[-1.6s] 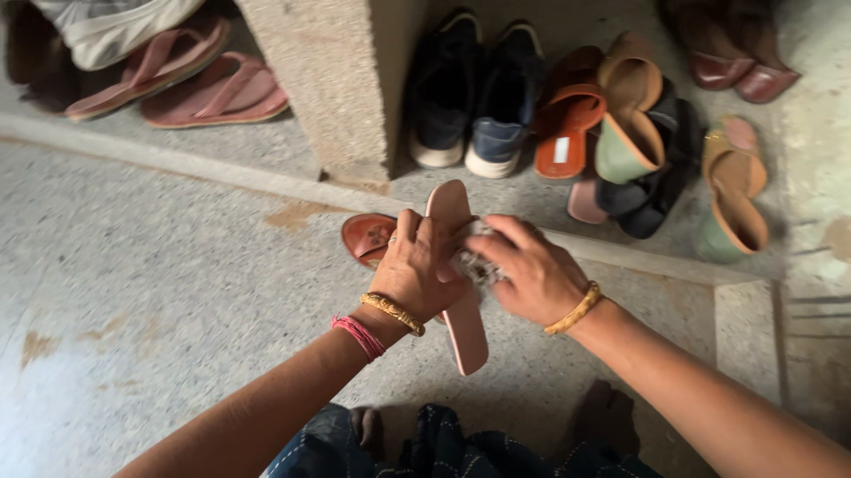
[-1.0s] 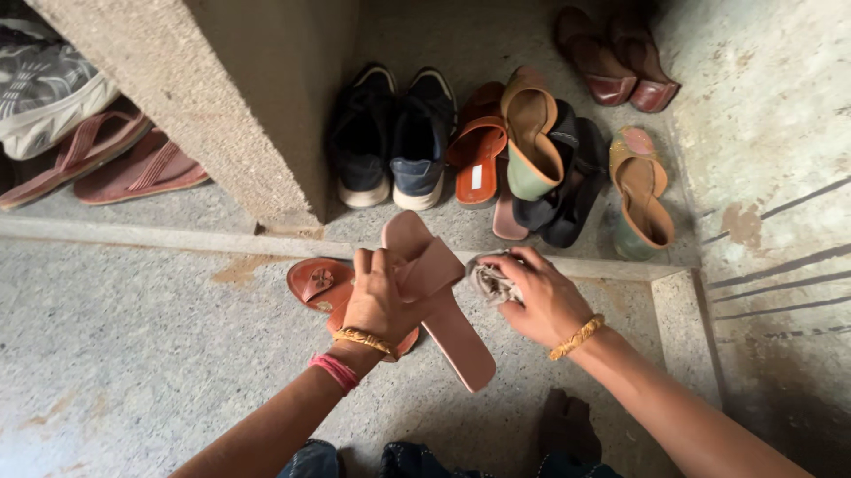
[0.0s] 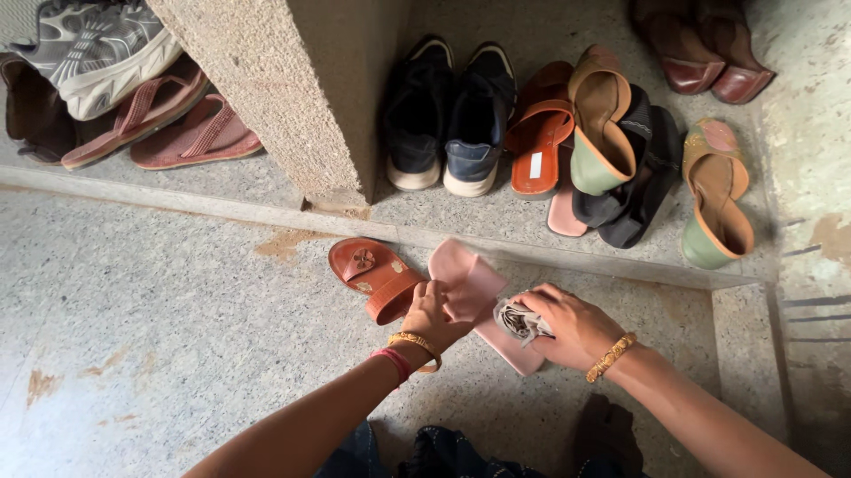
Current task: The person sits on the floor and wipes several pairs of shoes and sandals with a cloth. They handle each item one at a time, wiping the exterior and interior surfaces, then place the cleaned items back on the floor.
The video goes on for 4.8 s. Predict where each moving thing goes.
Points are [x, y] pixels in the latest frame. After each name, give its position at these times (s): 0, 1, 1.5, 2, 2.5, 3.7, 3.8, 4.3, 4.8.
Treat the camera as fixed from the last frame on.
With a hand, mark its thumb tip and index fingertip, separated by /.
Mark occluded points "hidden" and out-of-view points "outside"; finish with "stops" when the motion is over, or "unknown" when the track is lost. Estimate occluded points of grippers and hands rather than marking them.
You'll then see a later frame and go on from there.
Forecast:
pink slide sandal: [485, 305] [425, 322] stops
crumpled grey cloth: [519, 319] [480, 318] [344, 316] [400, 297] [424, 294] [415, 282] [415, 279] [368, 259] [400, 269]
orange-brown leather sandal: [386, 283] [377, 312] [373, 306] [374, 309] [376, 308] [380, 313] [380, 312] [351, 310] [359, 313]
left hand: [471, 325]/[444, 287] [363, 324]/[365, 295] [395, 406]/[390, 358] [399, 409]/[389, 375] [403, 395]/[390, 362] [368, 337]/[387, 297] [378, 327]/[387, 304] [357, 350]/[363, 322] [357, 346]/[363, 325]
right hand: [539, 342]/[516, 299] [497, 334]/[482, 298] [370, 318]/[334, 311] [420, 306]/[395, 294] [435, 306]/[422, 291] [419, 286]/[413, 274] [424, 283]/[415, 269] [391, 273]/[373, 260] [414, 279]/[402, 267]

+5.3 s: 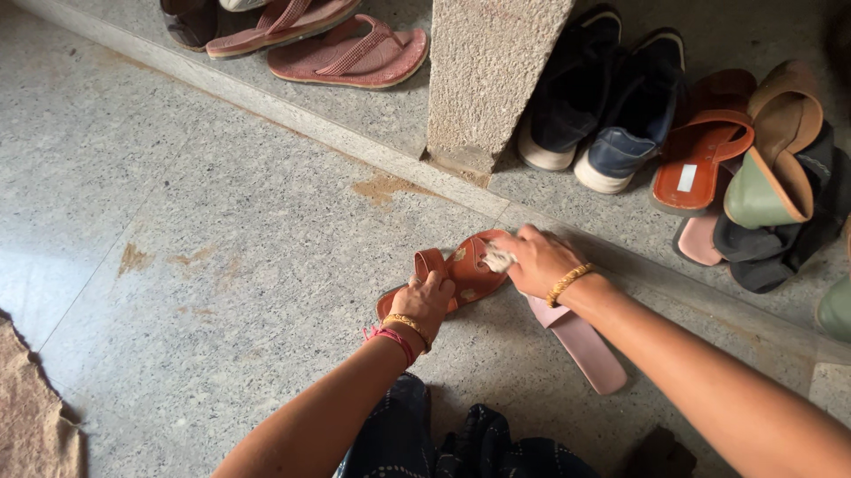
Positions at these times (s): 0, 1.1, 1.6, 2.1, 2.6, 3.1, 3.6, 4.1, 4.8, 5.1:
crumpled grey cloth: [497, 256] [429, 248] [437, 289] [399, 294] [396, 263] [444, 263] [555, 271] [637, 263] [740, 224] [735, 224]
orange-brown leather sandal: [447, 279] [453, 276] [456, 270] [447, 275] [451, 280] [620, 311] outside stops
pair of navy sneakers: [601, 101] [601, 101] [601, 101] [601, 101] [601, 101] [601, 101] [601, 101] [601, 101] [601, 101] [624, 96]
left hand: [436, 307]/[445, 291] [433, 260]/[418, 232] [410, 314]/[442, 290] [388, 310]/[396, 290] [380, 274]/[381, 243] [432, 274]/[430, 237] [532, 277]/[549, 239] [619, 269]/[629, 228] [646, 199]/[663, 131] [613, 159]/[626, 124]
right hand: [518, 269]/[503, 252] [452, 278]/[441, 235] [479, 318]/[459, 282] [472, 313]/[455, 278] [431, 290]/[448, 254] [611, 303]/[594, 265] [839, 165]/[844, 126] [740, 243]/[744, 202] [750, 243]/[750, 190] [744, 251]/[735, 198]

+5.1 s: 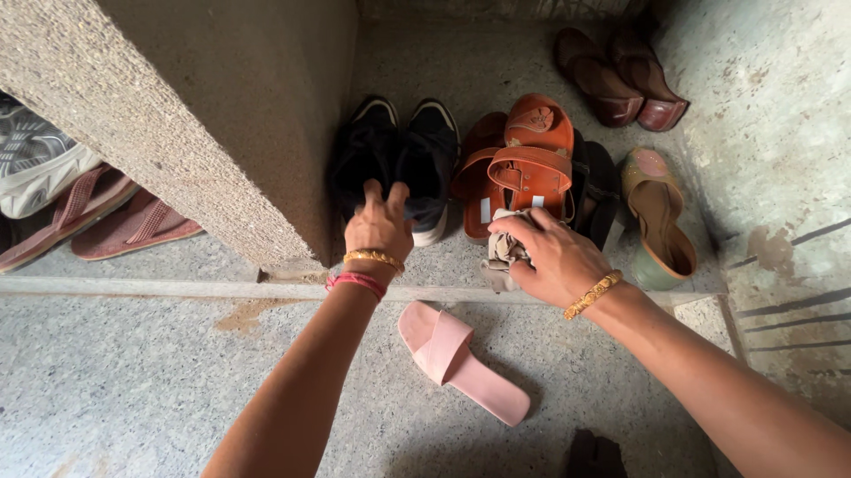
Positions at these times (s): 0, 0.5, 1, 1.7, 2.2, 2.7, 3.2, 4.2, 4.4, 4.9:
crumpled grey cloth: [507, 248] [499, 253] [448, 260] [448, 272] stops
orange-brown leather sandal: [533, 165] [533, 165] [533, 165] [548, 155] [543, 141] [581, 116] [568, 148] [568, 148] [568, 148] [574, 153]
orange-brown leather sandal: [480, 174] [480, 174] [480, 174] [480, 174] [488, 171] [485, 188] [482, 185] [506, 148] [504, 171] [497, 175]
left hand: [410, 223]/[404, 192] [452, 239]/[430, 210] [442, 262]/[429, 234] [444, 278]/[427, 251] stops
right hand: [521, 268]/[498, 227] [512, 265]/[495, 216] [480, 250]/[485, 215] [507, 221]/[511, 180] [490, 184]/[518, 137] [519, 168]/[559, 110] [485, 210]/[493, 181] [511, 178]/[534, 117] [517, 196]/[532, 143] [518, 193]/[530, 142]

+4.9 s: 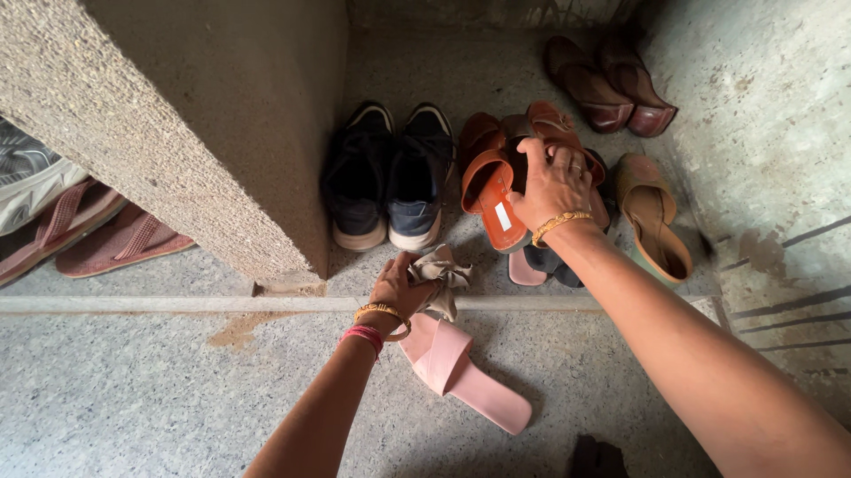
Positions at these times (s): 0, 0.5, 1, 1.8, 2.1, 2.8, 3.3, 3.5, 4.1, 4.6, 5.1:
orange-brown leather sandal: [569, 159] [561, 163] [538, 128] [489, 77] stops
orange-brown leather sandal: [492, 181] [489, 181] [505, 157] [448, 78] stops
green and tan slip-on shoe: [525, 162] [525, 162] [525, 162] [481, 172] [488, 162] [544, 179] [527, 179] [526, 181] [498, 169] [478, 141] [531, 144]
right hand: [513, 198]/[524, 147] [515, 199]/[497, 176] [532, 179]/[529, 132] [490, 167]/[497, 143] [512, 238]/[514, 203] [571, 244]/[561, 205] [552, 245]/[540, 208] [547, 243]/[536, 209] [538, 234]/[525, 201] [512, 207]/[499, 177] [558, 216]/[554, 182]

